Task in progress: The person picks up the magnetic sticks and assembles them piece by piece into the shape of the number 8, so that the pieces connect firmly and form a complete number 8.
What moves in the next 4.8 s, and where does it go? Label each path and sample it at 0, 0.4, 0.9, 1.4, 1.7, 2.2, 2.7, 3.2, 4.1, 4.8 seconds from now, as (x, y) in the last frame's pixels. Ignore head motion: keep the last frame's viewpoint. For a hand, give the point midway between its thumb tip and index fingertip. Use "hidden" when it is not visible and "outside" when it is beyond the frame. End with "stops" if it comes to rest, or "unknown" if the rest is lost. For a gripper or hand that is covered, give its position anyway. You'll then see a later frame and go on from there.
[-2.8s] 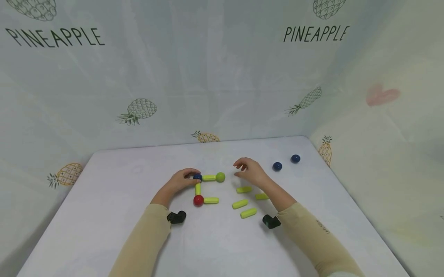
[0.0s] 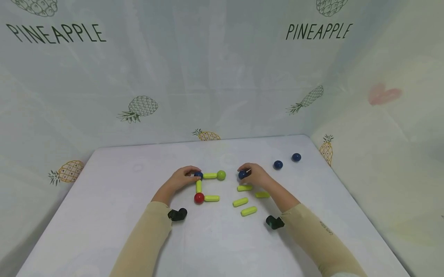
dark blue magnetic ball: (243, 175) (237, 178) (231, 183) (228, 188) (226, 192) (224, 195) stops
right hand: (240, 178) (235, 181) (228, 187) (225, 193) (223, 197) (220, 201) (218, 201) (216, 203) (216, 201) (230, 195)

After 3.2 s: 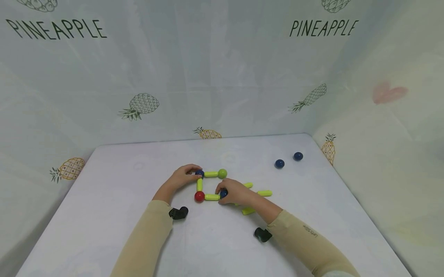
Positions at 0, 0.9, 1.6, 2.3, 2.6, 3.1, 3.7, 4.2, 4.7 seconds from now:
lime green magnetic stick: (248, 185) (248, 185) (245, 186) (243, 187) (243, 187) (241, 185) (236, 176) (228, 179) (225, 183)
right hand: (217, 202) (217, 199) (231, 194) (240, 192) (241, 192) (241, 189) (232, 179) (225, 175) (223, 176)

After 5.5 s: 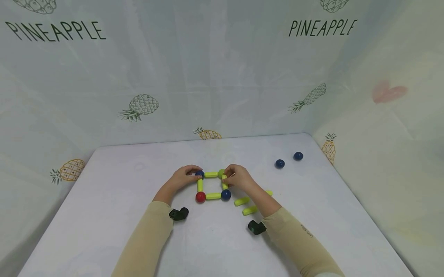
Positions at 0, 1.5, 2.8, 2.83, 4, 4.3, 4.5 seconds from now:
lime green magnetic stick: (241, 202) (241, 202) (241, 202) (241, 202) (227, 200) (223, 205) (220, 207)
left hand: (202, 175) (200, 175) (199, 200) (199, 200) (211, 198) stops
right hand: (223, 180) (233, 194) (239, 207) (239, 207) (225, 204) (220, 207) (218, 208)

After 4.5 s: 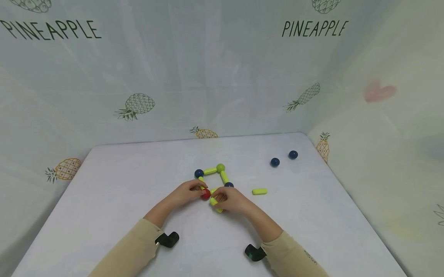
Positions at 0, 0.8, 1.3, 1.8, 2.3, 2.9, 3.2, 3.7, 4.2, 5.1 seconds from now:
right hand: (213, 205) (209, 207) (214, 205) (232, 189) (257, 174) (271, 168) (273, 166) (276, 165) (274, 163) (268, 166)

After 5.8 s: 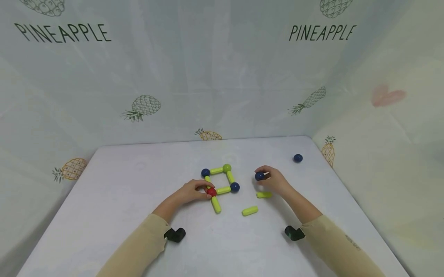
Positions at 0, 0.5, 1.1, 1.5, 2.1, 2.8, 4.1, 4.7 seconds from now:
dark blue magnetic ball: (260, 176) (251, 184) (241, 195) (237, 201) (232, 208) (226, 213) (219, 214) (216, 211)
right hand: (259, 179) (249, 188) (239, 200) (235, 205) (230, 214) (224, 219) (234, 216) (245, 216)

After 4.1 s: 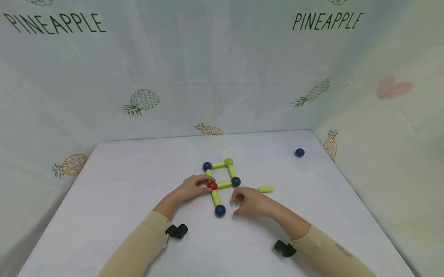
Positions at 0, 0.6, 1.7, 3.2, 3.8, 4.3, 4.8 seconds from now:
lime green magnetic stick: hidden (249, 206) (243, 204) (229, 205) stops
right hand: (235, 212) (247, 212) (240, 210) (226, 211) (225, 212) (225, 211) (232, 203)

